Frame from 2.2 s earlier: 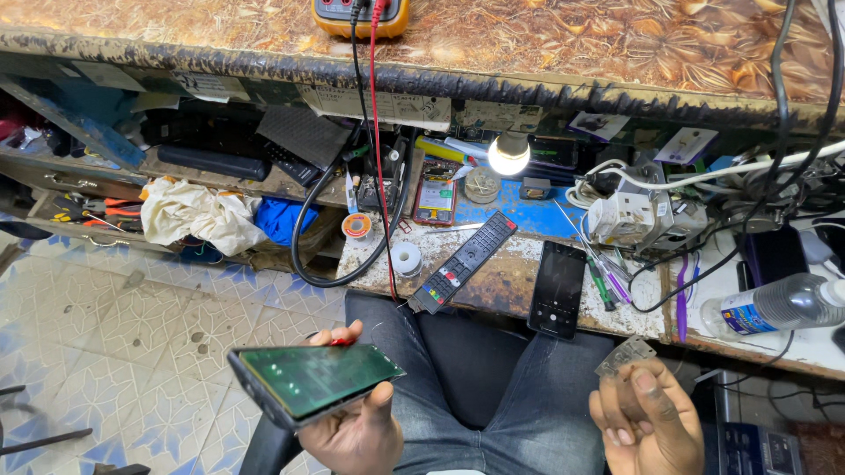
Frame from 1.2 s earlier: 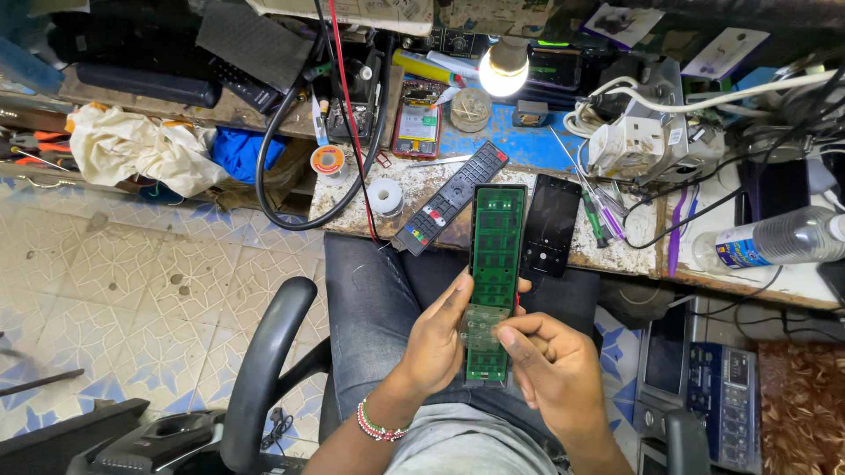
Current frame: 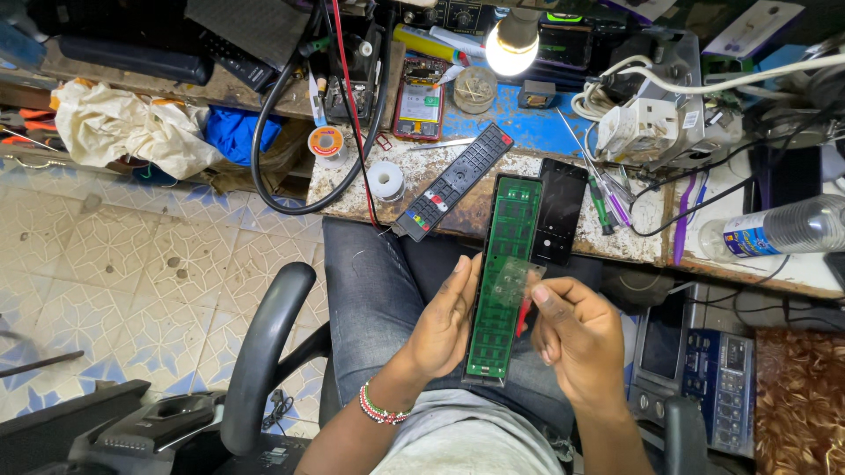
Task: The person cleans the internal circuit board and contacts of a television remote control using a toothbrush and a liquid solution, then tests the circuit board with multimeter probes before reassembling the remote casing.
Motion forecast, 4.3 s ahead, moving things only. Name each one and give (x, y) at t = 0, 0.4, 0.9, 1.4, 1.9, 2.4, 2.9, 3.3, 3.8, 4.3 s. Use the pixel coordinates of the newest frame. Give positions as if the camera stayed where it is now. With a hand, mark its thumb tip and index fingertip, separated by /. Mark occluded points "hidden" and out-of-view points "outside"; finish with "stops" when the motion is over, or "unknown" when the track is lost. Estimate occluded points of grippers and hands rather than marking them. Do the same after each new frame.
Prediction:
opened remote control with green circuit board: (504, 281) (509, 285) (511, 287) (513, 285) (513, 284) (516, 284) stops
left hand: (466, 260)/(519, 252) (475, 268)/(517, 260) (479, 271)/(520, 263) (487, 281)/(525, 258) (490, 300)/(525, 268) (487, 306)/(526, 263) (492, 314)/(529, 269) (498, 311)/(531, 268) (500, 316)/(535, 275) (508, 309)/(536, 273)

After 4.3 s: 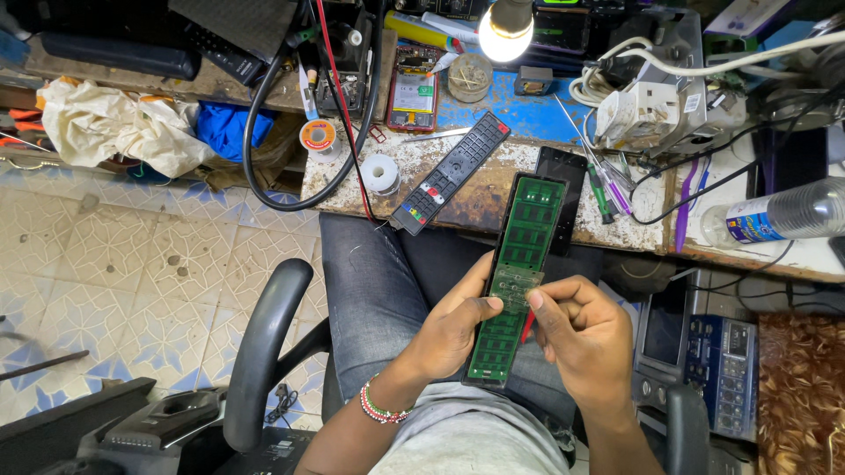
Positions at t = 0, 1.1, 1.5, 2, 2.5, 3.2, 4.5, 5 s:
small translucent button contact sheet: (516, 289) (514, 291) (518, 296) (518, 299) (520, 307) (517, 297) (507, 306) (503, 305)
left hand: (503, 303)/(532, 266) (503, 301)/(530, 264) (509, 309)/(534, 262) (513, 305)/(536, 266) (512, 303)/(540, 277) (512, 299)/(540, 278) (515, 303)/(521, 304) (512, 305)/(518, 300)
right hand: (536, 293)/(532, 305) (531, 303)/(542, 299) (530, 303)/(543, 271) (531, 304)/(539, 295) (530, 312)/(532, 305) (530, 297)/(535, 288) (529, 319)/(527, 319) (524, 317)/(520, 318)

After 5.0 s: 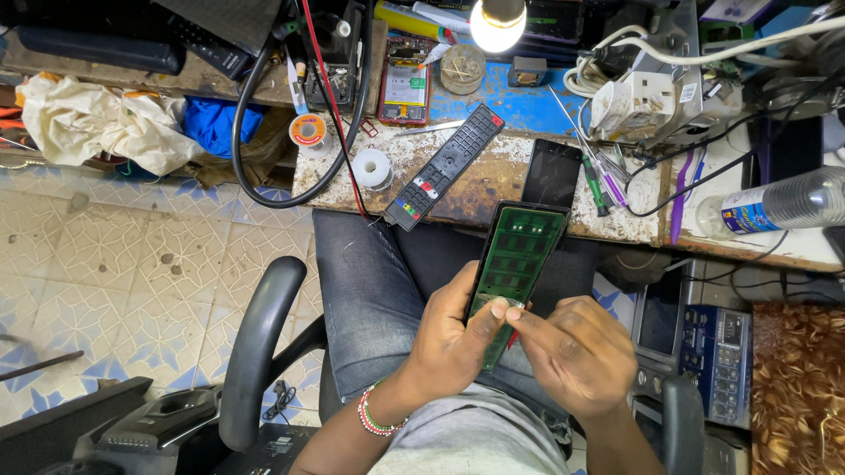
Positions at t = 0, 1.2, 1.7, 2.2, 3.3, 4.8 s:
opened remote control with green circuit board: (508, 288) (492, 283) (491, 280) (495, 284) (508, 292) (508, 285)
left hand: (506, 303)/(512, 298) (510, 296)/(506, 300) (482, 278)/(510, 277) (482, 292)/(516, 274) (485, 272)/(530, 272) (497, 278)/(522, 290)
right hand: (517, 314)/(514, 316) (532, 298)/(541, 283) (542, 281)/(526, 271) (522, 290)/(523, 272) (526, 277)/(540, 282) (536, 270)/(521, 314)

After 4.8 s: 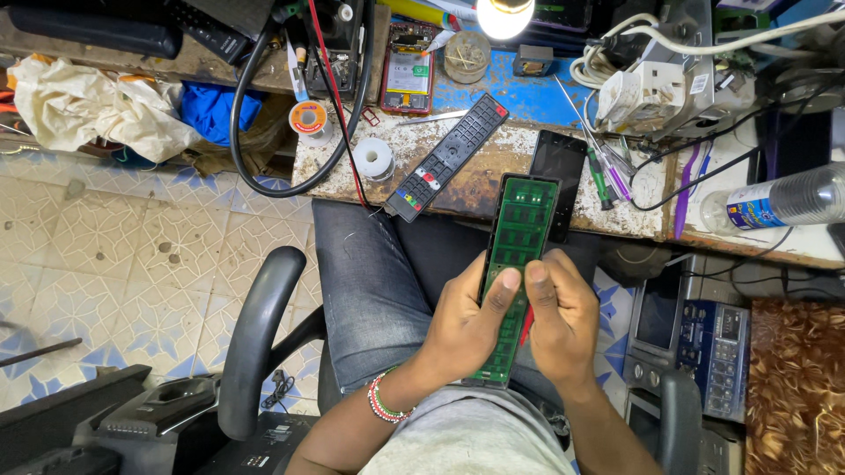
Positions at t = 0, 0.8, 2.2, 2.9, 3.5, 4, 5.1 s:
opened remote control with green circuit board: (511, 277) (514, 281) (469, 242) (475, 266) (470, 258) (428, 245) (476, 247)
small translucent button contact sheet: (512, 288) (514, 291) (469, 241) hidden hidden hidden hidden
black smartphone: (561, 178) (561, 178) (547, 192) (543, 229) (546, 229) (530, 207) (537, 288)
left hand: (500, 270)/(525, 283) (502, 273)/(522, 286) (477, 250)/(490, 231) (459, 275)/(474, 259) (477, 265)/(485, 246) (423, 217)/(452, 218) (464, 264)/(474, 245)
right hand: (540, 263)/(524, 307) (534, 273)/(526, 300) (577, 230)/(524, 232) (594, 232)/(514, 231) (591, 229)/(537, 236) (569, 237)/(535, 245) (586, 301)/(497, 301)

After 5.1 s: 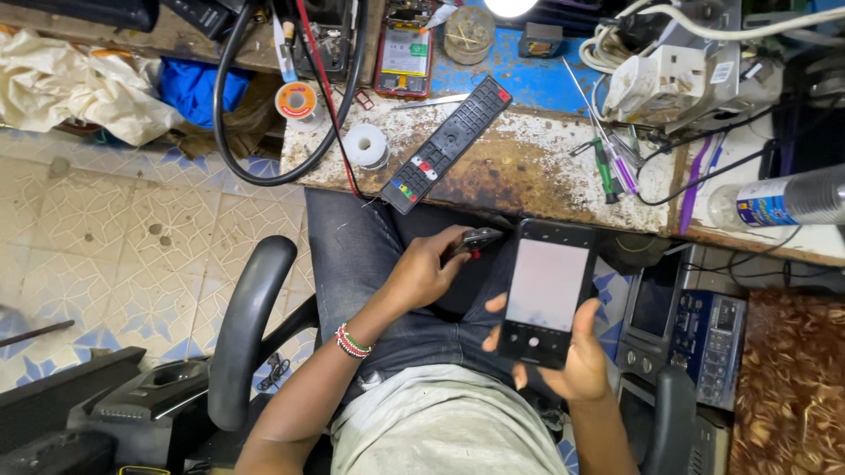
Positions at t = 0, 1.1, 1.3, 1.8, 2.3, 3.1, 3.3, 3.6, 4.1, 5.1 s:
opened remote control with green circuit board: (478, 240) (487, 262) (487, 262) hidden hidden hidden hidden hidden (465, 236) (469, 239)
black smartphone: (545, 293) (481, 333) (481, 333) (482, 329) (483, 328) (483, 328) (482, 328) (478, 330) (510, 321) (554, 310)
left hand: (466, 257)/(476, 238) (485, 291)/(498, 263) (486, 291)/(498, 262) (487, 292)/(498, 264) (491, 290)/(498, 262) (487, 290)/(497, 262) (488, 282)/(498, 259) (489, 288)/(497, 261) (468, 256)/(466, 232) (474, 251)/(480, 234)
right hand: (594, 303)/(499, 298) (527, 341)/(461, 333) (527, 339)/(463, 334) (525, 334)/(466, 324) (526, 333)/(464, 321) (526, 333)/(463, 327) (523, 335)/(464, 325) (521, 338)/(462, 329) (555, 335)/(490, 311) (604, 330)/(545, 299)

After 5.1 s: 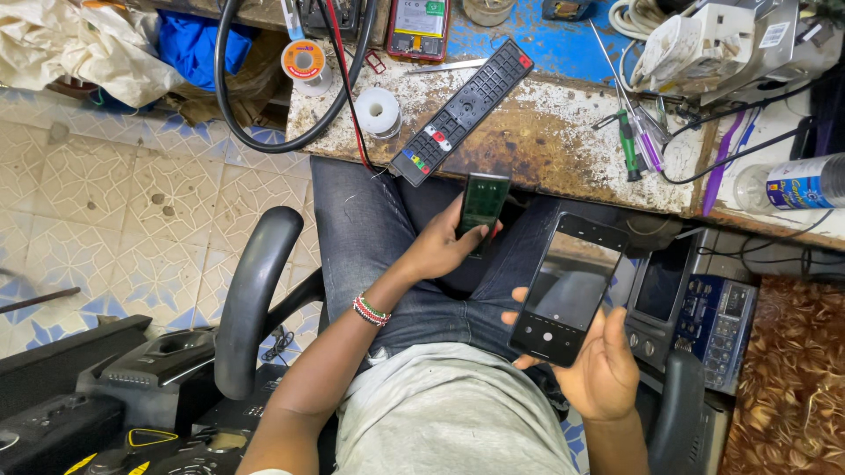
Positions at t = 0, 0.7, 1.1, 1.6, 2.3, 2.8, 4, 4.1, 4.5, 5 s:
opened remote control with green circuit board: (481, 214) (480, 235) hidden hidden hidden hidden hidden hidden hidden (478, 223)
black smartphone: (569, 289) (495, 312) (489, 307) (485, 299) (482, 295) (483, 294) (484, 296) (484, 296) (485, 295) (562, 278)
left hand: (485, 226)/(492, 209) (476, 239)/(485, 232) (476, 241)/(488, 235) (481, 250)/(488, 237) (483, 253)/(487, 235) (481, 247)/(487, 235) (483, 249)/(487, 233) (483, 247)/(487, 233) (480, 245)/(492, 242) (487, 230)/(489, 225)
right hand: (622, 310)/(560, 277) (546, 332)/(474, 303) (537, 325)/(463, 304) (531, 312)/(467, 292) (526, 304)/(459, 291) (525, 304)/(460, 291) (525, 306)/(457, 302) (526, 307)/(457, 301) (528, 306)/(461, 297) (614, 308)/(536, 281)

